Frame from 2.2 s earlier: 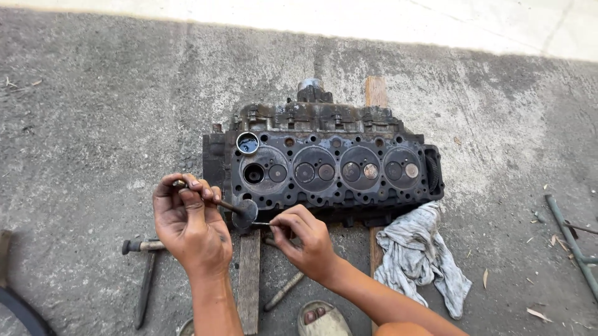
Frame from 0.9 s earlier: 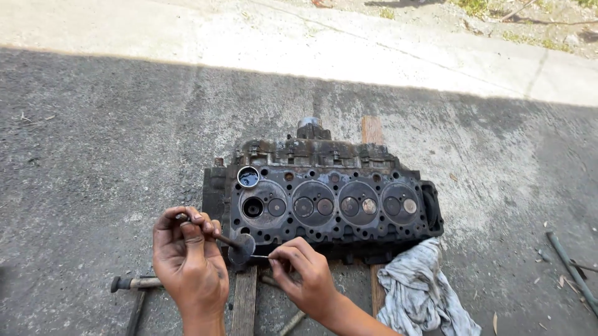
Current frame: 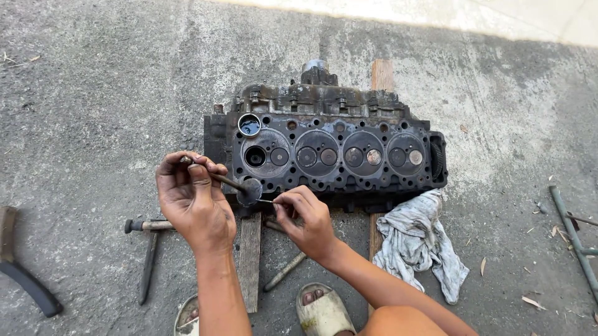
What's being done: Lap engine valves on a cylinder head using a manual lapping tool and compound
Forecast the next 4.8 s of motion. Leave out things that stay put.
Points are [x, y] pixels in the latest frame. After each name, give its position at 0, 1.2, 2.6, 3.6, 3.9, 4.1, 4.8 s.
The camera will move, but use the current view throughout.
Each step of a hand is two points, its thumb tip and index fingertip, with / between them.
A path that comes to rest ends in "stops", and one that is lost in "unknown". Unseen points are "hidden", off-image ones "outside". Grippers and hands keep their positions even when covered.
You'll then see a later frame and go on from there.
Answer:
engine valve: [233, 184] [230, 187] [217, 185] [229, 191] stops
thin metal applicator stick: [266, 201] [270, 191] [270, 131] [261, 212] [266, 208] [262, 212] [295, 193]
left hand: [190, 160]/[181, 157] [191, 164]/[181, 163] [187, 171]/[182, 160] [201, 172]/[194, 162] stops
right hand: [276, 202]/[274, 201] [281, 193]/[279, 191] [277, 142]/[276, 140] [273, 209]/[271, 208] [278, 206]/[276, 204] [275, 209]/[272, 208] [308, 192]/[307, 190]

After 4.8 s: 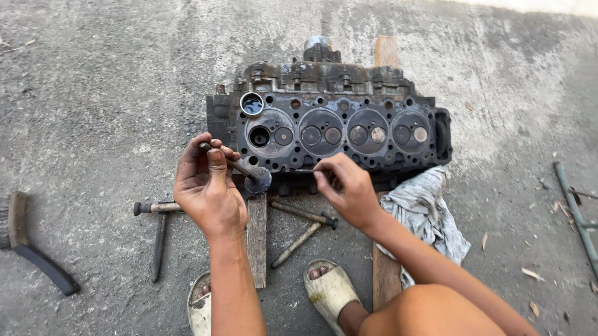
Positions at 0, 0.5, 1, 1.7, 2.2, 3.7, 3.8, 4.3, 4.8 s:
engine valve: [243, 170] [245, 172] [248, 169] [263, 178] [260, 179] [234, 182] [234, 181] [234, 185] [255, 194]
thin metal applicator stick: [304, 171] [300, 174] [330, 171] [327, 200] [288, 195] hidden hidden hidden hidden
left hand: [213, 148]/[205, 139] [217, 147]/[209, 137] [219, 145]/[210, 134] [236, 147]/[226, 136] [232, 157]/[225, 146] [208, 166]/[202, 158] [206, 167]/[199, 158] [204, 167]/[197, 159] [210, 176]/[207, 168]
right hand: [317, 170]/[315, 168] [315, 173]/[316, 171] [344, 170]/[344, 166] [341, 202]/[341, 192] [302, 194]/[301, 192] [264, 108]/[264, 107] [259, 108]/[258, 107] [297, 139]/[300, 134] [300, 226]/[297, 202]

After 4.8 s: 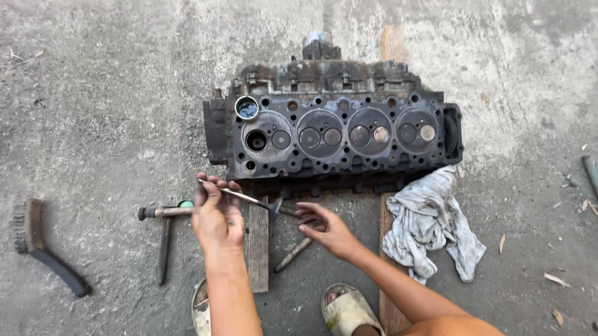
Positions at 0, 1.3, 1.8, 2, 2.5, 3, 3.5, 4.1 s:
engine valve: [250, 199] [239, 163] [236, 131] [241, 131] [250, 131] [258, 135] [257, 135] [261, 126]
left hand: [203, 182]/[200, 174] [260, 166]/[265, 167] [248, 147]/[252, 136] [253, 145]/[254, 135] [252, 148]/[254, 138] [252, 148]/[256, 142] [257, 146]/[258, 144] [255, 149]/[255, 140]
right hand: [301, 229]/[298, 204] [320, 207]/[319, 184] [358, 245]/[354, 229] [357, 259]/[354, 242] [355, 264]/[351, 250] [356, 266]/[352, 252] [355, 267]/[350, 252] [354, 260]/[349, 247]

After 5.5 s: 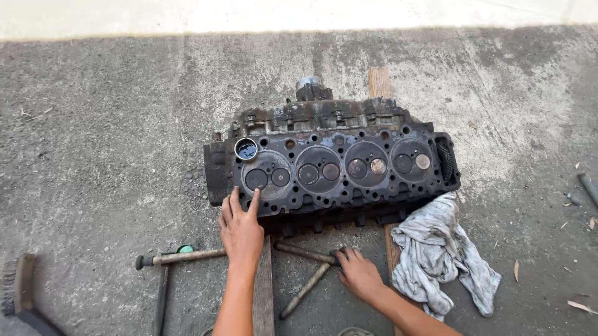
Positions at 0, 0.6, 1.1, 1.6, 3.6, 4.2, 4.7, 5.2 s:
wooden lapping stick with rubber suction cup: [308, 254] [315, 267] [296, 248] [259, 183] [258, 168] stops
left hand: [248, 226]/[256, 193] [298, 263]/[300, 267] [294, 247]/[296, 233] [262, 192]/[258, 176] [269, 176]/[270, 157] [256, 180]/[266, 169] [256, 180]/[267, 170] [262, 171]/[265, 167]
right hand: [341, 272]/[337, 250] [335, 286]/[332, 289] [342, 291]/[335, 289] [359, 293]/[351, 287] [363, 299]/[355, 296] [364, 297]/[356, 294] [363, 277]/[354, 272] [276, 176]/[265, 148]

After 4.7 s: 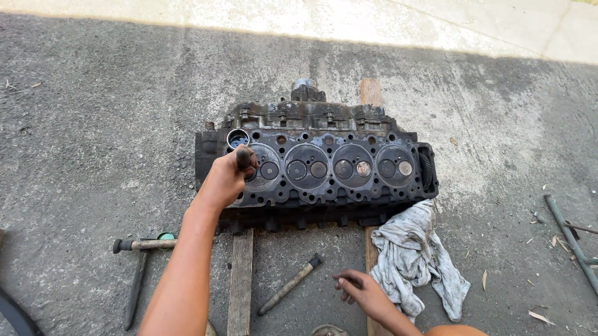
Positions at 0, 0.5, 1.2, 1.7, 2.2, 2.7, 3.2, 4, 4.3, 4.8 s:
wooden lapping stick with rubber suction cup: [245, 161] [243, 162] [241, 165] [241, 162] [241, 158] [240, 155] [246, 156] [247, 157] [251, 153] [233, 152]
left hand: [242, 178]/[254, 168] [249, 169]/[253, 165] [250, 176]/[252, 157] [210, 153]/[243, 142] [225, 155]/[237, 141] [220, 132]/[230, 112] [209, 123]/[216, 105] [238, 140]/[246, 122] [244, 139]/[252, 122] [236, 146]/[231, 122]
right hand: [341, 283]/[333, 277] [263, 173]/[255, 145] [239, 158]/[242, 151] [214, 168]/[212, 159] [218, 159]/[219, 154] [241, 126]/[227, 107] [250, 117]/[251, 101] [244, 131]/[243, 109] [252, 122]/[248, 99] [237, 130]/[231, 106]

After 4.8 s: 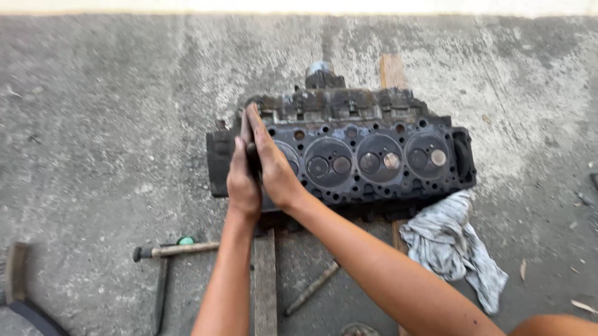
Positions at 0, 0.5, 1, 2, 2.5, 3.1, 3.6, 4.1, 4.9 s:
wooden lapping stick with rubber suction cup: [253, 157] [259, 167] [261, 172] [248, 172] [241, 171] [251, 173] [258, 175] [254, 173] [247, 171]
left hand: [255, 150]/[248, 124] [252, 142]/[255, 115] [261, 172]/[270, 160] [264, 183]/[268, 170] [200, 122]/[213, 93] [252, 178]/[252, 142] [259, 179]/[265, 165] [255, 195]/[264, 194] [223, 132]/[232, 107]
right hand: [257, 135]/[248, 108] [257, 148]/[255, 113] [261, 143]/[247, 115] [214, 118]/[235, 102] [245, 163]/[241, 134] [260, 141]/[251, 112] [254, 146]/[239, 118] [216, 130]/[230, 115] [247, 153]/[247, 130]

